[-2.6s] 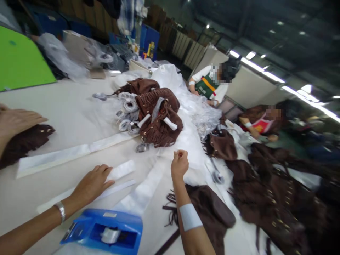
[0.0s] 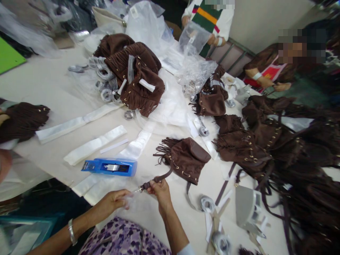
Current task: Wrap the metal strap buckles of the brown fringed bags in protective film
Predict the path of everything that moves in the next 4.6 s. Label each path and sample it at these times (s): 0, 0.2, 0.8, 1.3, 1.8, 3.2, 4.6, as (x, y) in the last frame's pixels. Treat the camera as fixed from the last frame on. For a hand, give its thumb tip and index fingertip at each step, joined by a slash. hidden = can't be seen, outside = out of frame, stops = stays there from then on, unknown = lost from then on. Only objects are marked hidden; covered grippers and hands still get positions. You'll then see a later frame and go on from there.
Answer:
clear plastic sleeve: (129, 202) (130, 202) (138, 199) (140, 192) (141, 194) (138, 202) (148, 195)
left hand: (129, 202)/(132, 200) (135, 200)/(132, 203) (145, 196)/(143, 194) (146, 191)/(140, 195) (144, 193)/(140, 199) (150, 188)/(150, 193) (155, 193)/(155, 185)
right hand: (152, 180)/(155, 179) (158, 181)/(161, 180) (158, 182)/(161, 181) (153, 184)/(152, 183) (168, 176)/(165, 175) (163, 180)/(162, 181) (163, 184)/(160, 189)

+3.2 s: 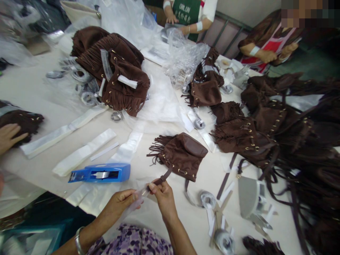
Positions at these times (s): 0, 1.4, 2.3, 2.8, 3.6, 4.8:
clear plastic sleeve: (125, 211) (138, 201) (139, 203) (142, 202) (145, 201) hidden
left hand: (138, 194)/(141, 198) (144, 199)/(145, 189) (145, 196)/(146, 188) (144, 190)/(146, 181) (148, 186)/(150, 181) unknown
right hand: (151, 184)/(152, 185) (153, 188)/(152, 193) (159, 182)/(156, 184) (153, 184)/(156, 191) (152, 188)/(156, 193) unknown

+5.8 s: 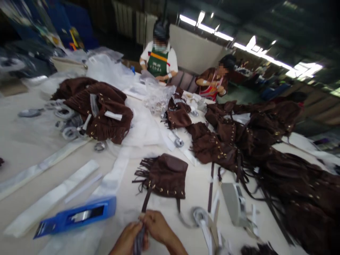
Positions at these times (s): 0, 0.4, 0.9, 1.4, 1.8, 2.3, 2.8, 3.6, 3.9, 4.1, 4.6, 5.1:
clear plastic sleeve: (139, 241) (138, 231) (133, 228) (137, 223) (139, 225) (137, 221) (143, 212) (145, 214) (145, 212) (142, 222) (147, 213) (146, 213)
right hand: (141, 213)/(142, 221) (155, 191)/(152, 200) (146, 195)/(150, 201) (146, 206)/(146, 210) (146, 203)/(147, 210) (149, 200)/(149, 207) (153, 188)/(151, 195) (151, 198)/(152, 196) (146, 206)/(146, 213) (142, 220)/(142, 221) (154, 195)/(150, 203) (152, 194)/(151, 202)

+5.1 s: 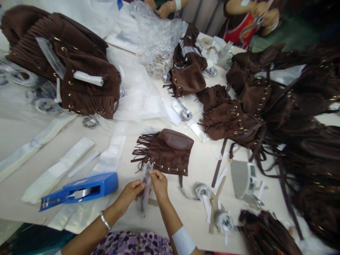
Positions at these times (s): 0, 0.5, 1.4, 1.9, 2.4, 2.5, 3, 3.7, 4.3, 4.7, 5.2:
clear plastic sleeve: (145, 190) (142, 191) (144, 190) (142, 192) (143, 191) (144, 190) (142, 192) (144, 202) (140, 194) (140, 197) (144, 200)
brown fringed bag with buckle strap: (169, 151) (168, 154) (167, 157) (169, 156) (169, 155) (170, 155) (170, 156) (173, 158) stops
left hand: (147, 183)/(149, 189) (144, 194)/(146, 198) (145, 201)/(140, 208) (141, 206)/(141, 211) (143, 210)/(147, 201) (143, 205)/(148, 199) (144, 203)/(151, 196) (148, 206)/(148, 199) (144, 202)/(143, 195) (147, 205)/(146, 204) (148, 203)/(149, 207)
right hand: (151, 172)/(150, 178) (147, 173)/(146, 176) (146, 173)/(147, 171) (147, 171)/(147, 171) (149, 170)/(148, 171) (149, 168)/(148, 170) (146, 224)/(148, 212) (150, 239)/(151, 234) (138, 230)/(138, 225) (141, 213)/(142, 209) (144, 206)/(145, 211)

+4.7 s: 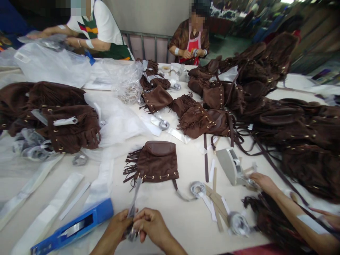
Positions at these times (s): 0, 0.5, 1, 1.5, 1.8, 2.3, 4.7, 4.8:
left hand: (140, 214)/(140, 215) (137, 210)/(141, 215) (141, 215)/(145, 215) (141, 214)/(143, 210) (141, 213)/(144, 212) (137, 220)/(145, 208) unknown
right hand: (134, 223)/(136, 220) (137, 217)/(138, 221) (138, 218)/(139, 220) (151, 249)/(139, 240) (143, 233)/(139, 220) (141, 220)/(140, 213) unknown

